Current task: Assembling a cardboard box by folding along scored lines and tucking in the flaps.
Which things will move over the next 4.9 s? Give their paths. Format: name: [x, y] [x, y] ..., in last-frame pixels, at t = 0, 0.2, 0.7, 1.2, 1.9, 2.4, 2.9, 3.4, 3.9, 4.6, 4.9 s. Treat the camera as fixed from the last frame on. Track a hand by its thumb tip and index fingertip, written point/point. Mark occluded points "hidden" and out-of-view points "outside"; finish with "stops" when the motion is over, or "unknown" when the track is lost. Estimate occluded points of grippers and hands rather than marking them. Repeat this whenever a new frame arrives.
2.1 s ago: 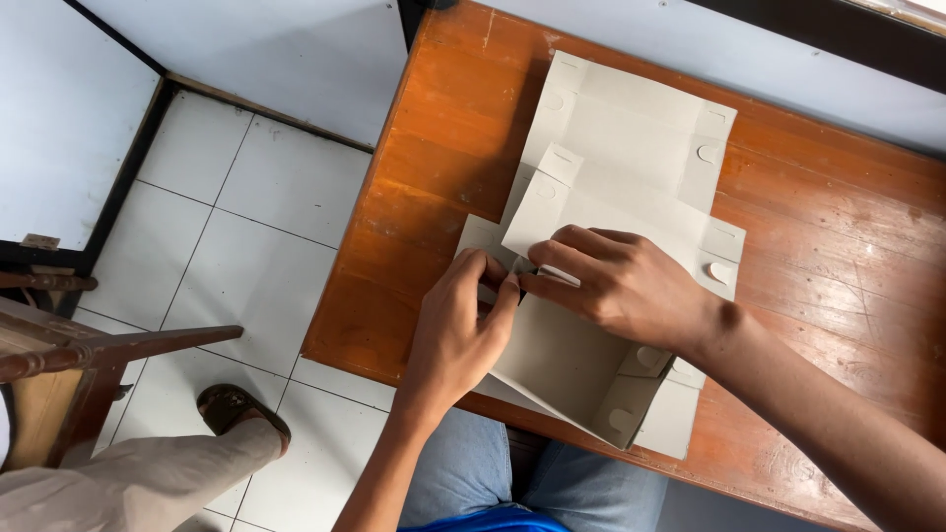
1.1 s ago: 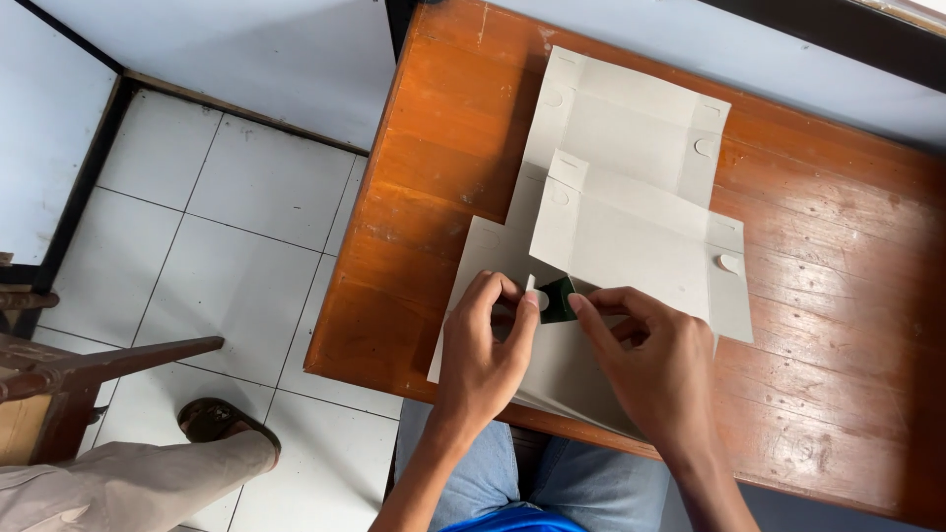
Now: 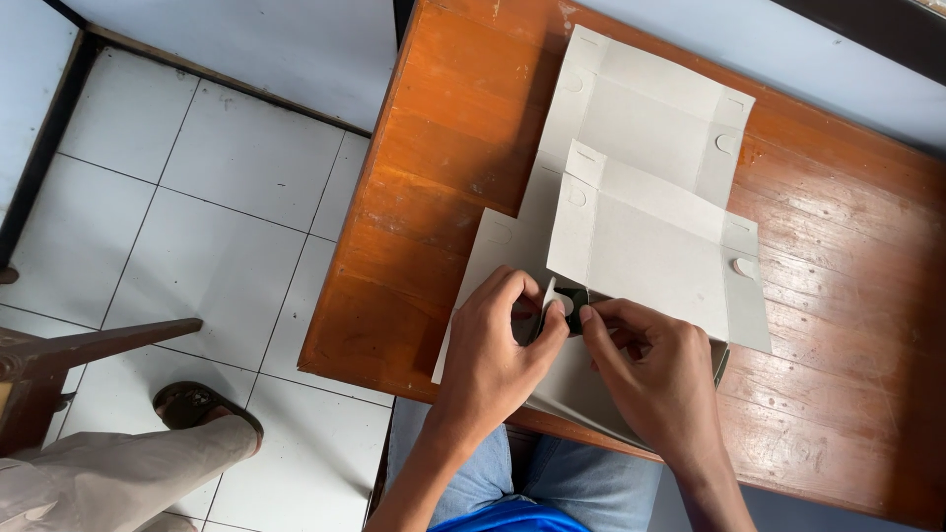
green and white folding cardboard box: [645, 296] [645, 296] [643, 293] [639, 291] [638, 290] [631, 286] [629, 283] [627, 283] [629, 282] stops
right hand: [586, 316]/[579, 341] [587, 314]/[582, 346] [584, 319]/[587, 344] [580, 317]/[575, 322] [578, 317]/[579, 325] [577, 318]/[581, 332] [575, 319]/[581, 336] [584, 319]/[582, 333] [573, 324]/[570, 314] stops

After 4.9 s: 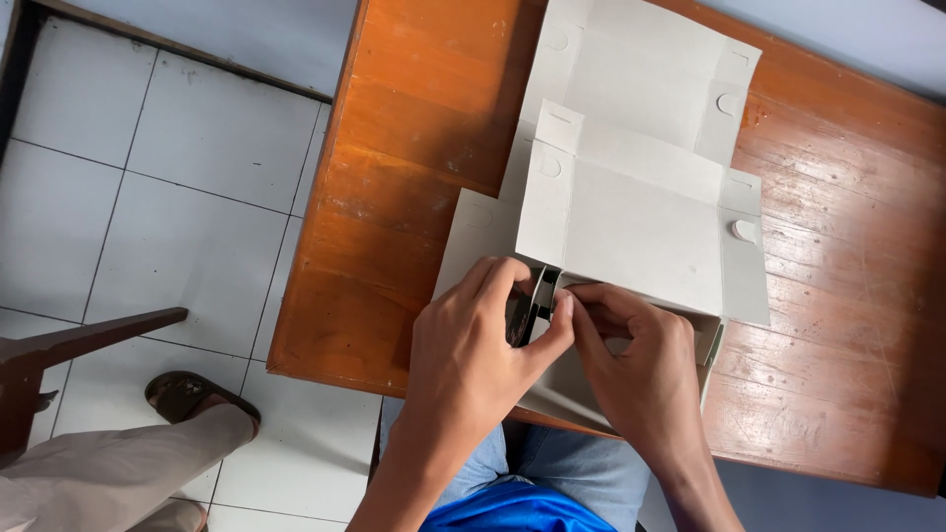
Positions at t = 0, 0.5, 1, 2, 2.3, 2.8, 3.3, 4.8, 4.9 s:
green and white folding cardboard box: [627, 272] [631, 278] [629, 291] [638, 294] [635, 290] [651, 298] [635, 292] [613, 292] [613, 290]
left hand: [562, 298]/[526, 293] [539, 300]/[536, 310] [537, 294]/[519, 305] [541, 305]/[522, 309] [544, 308]/[530, 312] [601, 322]/[526, 335] [595, 245]/[527, 152] [885, 192]/[847, 163] [837, 223]/[795, 154]
right hand: [564, 302]/[556, 307] [562, 305]/[556, 301] [709, 350]/[720, 394] [702, 350]/[712, 394] [705, 334]/[713, 389] [771, 328]/[723, 354] [822, 275]/[750, 253] [698, 245]/[672, 248] [703, 241]/[681, 252]

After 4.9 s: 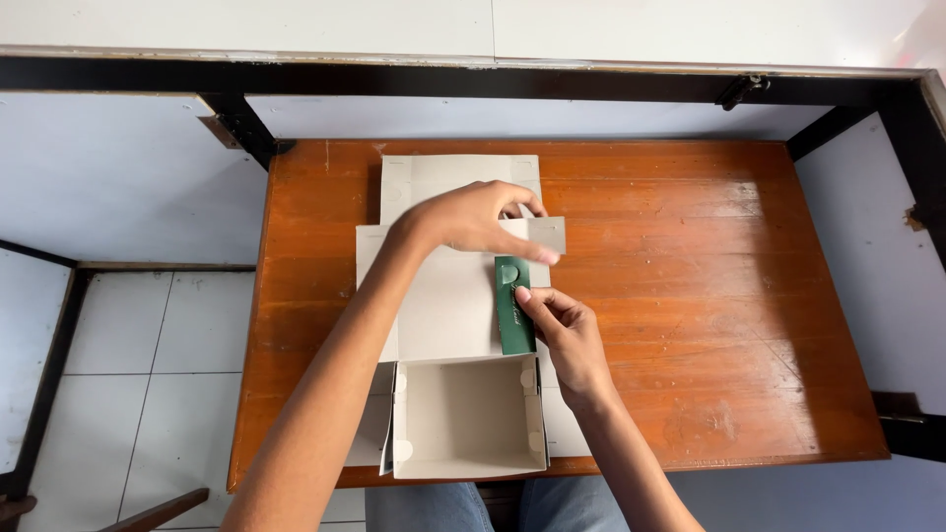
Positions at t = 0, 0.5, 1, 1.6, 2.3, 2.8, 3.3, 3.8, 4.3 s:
left hand: [552, 259]/[542, 222] [532, 263]/[554, 219] [536, 259]/[557, 213] [539, 249]/[555, 209] [538, 250]/[552, 218] [539, 245]/[548, 216] [372, 306]/[325, 263] [362, 295]/[384, 285] [362, 296]/[386, 277]
right hand: [520, 295]/[514, 307] [529, 278]/[524, 300] [531, 305]/[532, 337] [525, 326]/[535, 347] [538, 317]/[537, 335] [541, 327]/[541, 340] [547, 325]/[533, 332] [539, 318]/[527, 317] [538, 320]/[530, 324]

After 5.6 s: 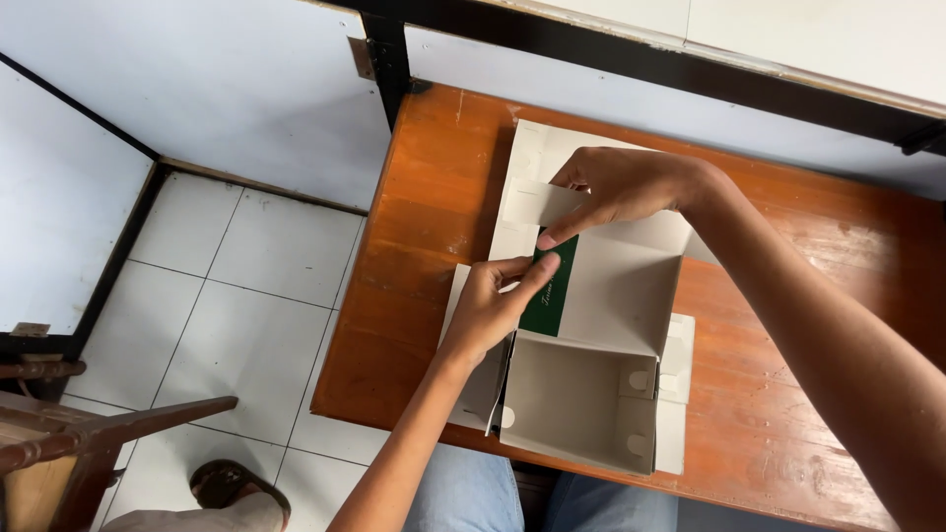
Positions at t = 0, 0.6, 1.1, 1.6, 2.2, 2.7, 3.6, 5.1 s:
green and white folding cardboard box: [587, 334] [590, 316] [600, 307] [594, 301] [596, 306] stops
left hand: [565, 274]/[563, 265] [546, 272]/[510, 312] [542, 292]/[550, 288] [516, 405]/[487, 350] [507, 398]/[500, 361] [469, 375]/[481, 405] [510, 368]/[477, 384] [527, 244]/[519, 206]
right hand: [547, 240]/[552, 220] [546, 229]/[555, 182] [548, 222]/[553, 202] [554, 211]/[574, 205] [555, 216]/[591, 207] [550, 222]/[581, 209] [552, 224]/[563, 215] [560, 179]/[535, 170]

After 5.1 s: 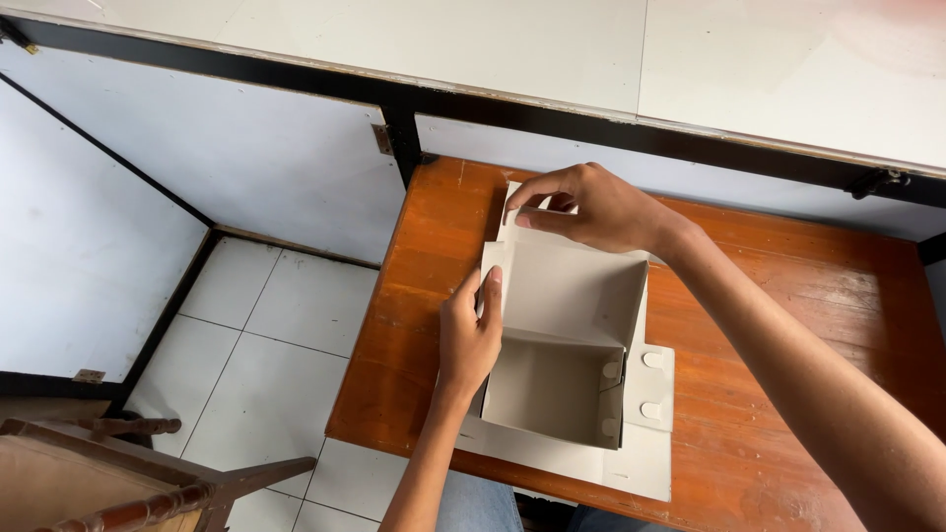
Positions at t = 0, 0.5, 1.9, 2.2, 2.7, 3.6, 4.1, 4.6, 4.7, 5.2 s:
green and white folding cardboard box: [563, 328] [559, 334] [564, 344] [564, 341] [573, 335] stops
left hand: [501, 277]/[497, 248] [489, 268]/[494, 263] [518, 257]/[518, 251] [519, 256]/[516, 248] [516, 243]/[515, 238] [632, 241]/[636, 238] [636, 268]/[632, 240] [634, 254]/[646, 234] [634, 250]/[647, 230] [638, 241]/[660, 233]
right hand: [519, 223]/[501, 217] [530, 253]/[507, 260] [523, 246]/[536, 254] [530, 239]/[528, 239] [618, 300]/[746, 228] [682, 296]/[693, 253] [675, 260]/[668, 246] [664, 281]/[667, 251] [666, 280]/[674, 250] [663, 280]/[660, 260]

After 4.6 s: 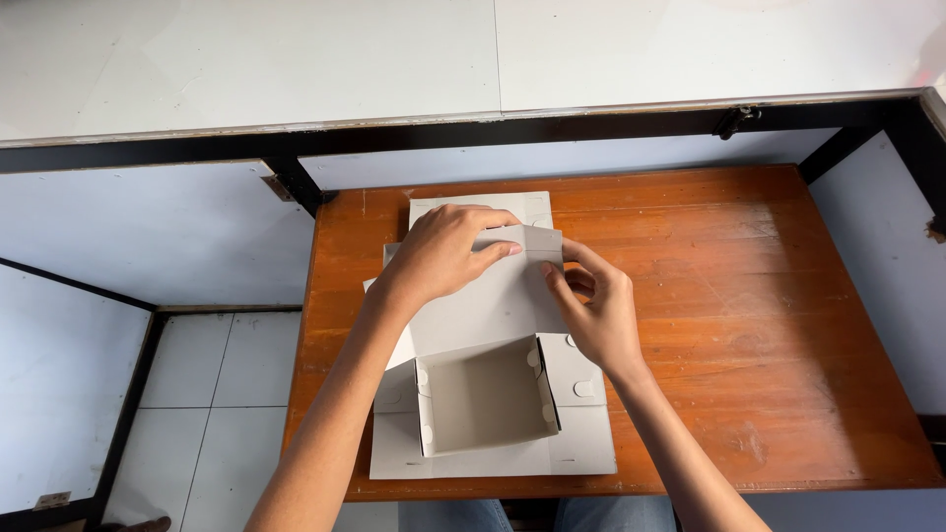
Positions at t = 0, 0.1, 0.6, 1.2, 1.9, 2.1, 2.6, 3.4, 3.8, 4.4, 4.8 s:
left hand: [509, 249]/[519, 226] [506, 246]/[518, 223] [507, 236]/[528, 223] [509, 231]/[524, 231] [523, 222]/[544, 208] [525, 224]/[538, 208] [516, 254]/[543, 236] [522, 271]/[525, 287] [523, 284]/[531, 289] [528, 304]/[518, 315] [532, 307]/[525, 319]
right hand: [543, 268]/[541, 238] [545, 267]/[549, 235] [548, 266]/[544, 246] [539, 246]/[532, 232] [536, 238]/[538, 247] [536, 235]/[538, 245] [549, 269]/[554, 258] [553, 295]/[546, 298] stops

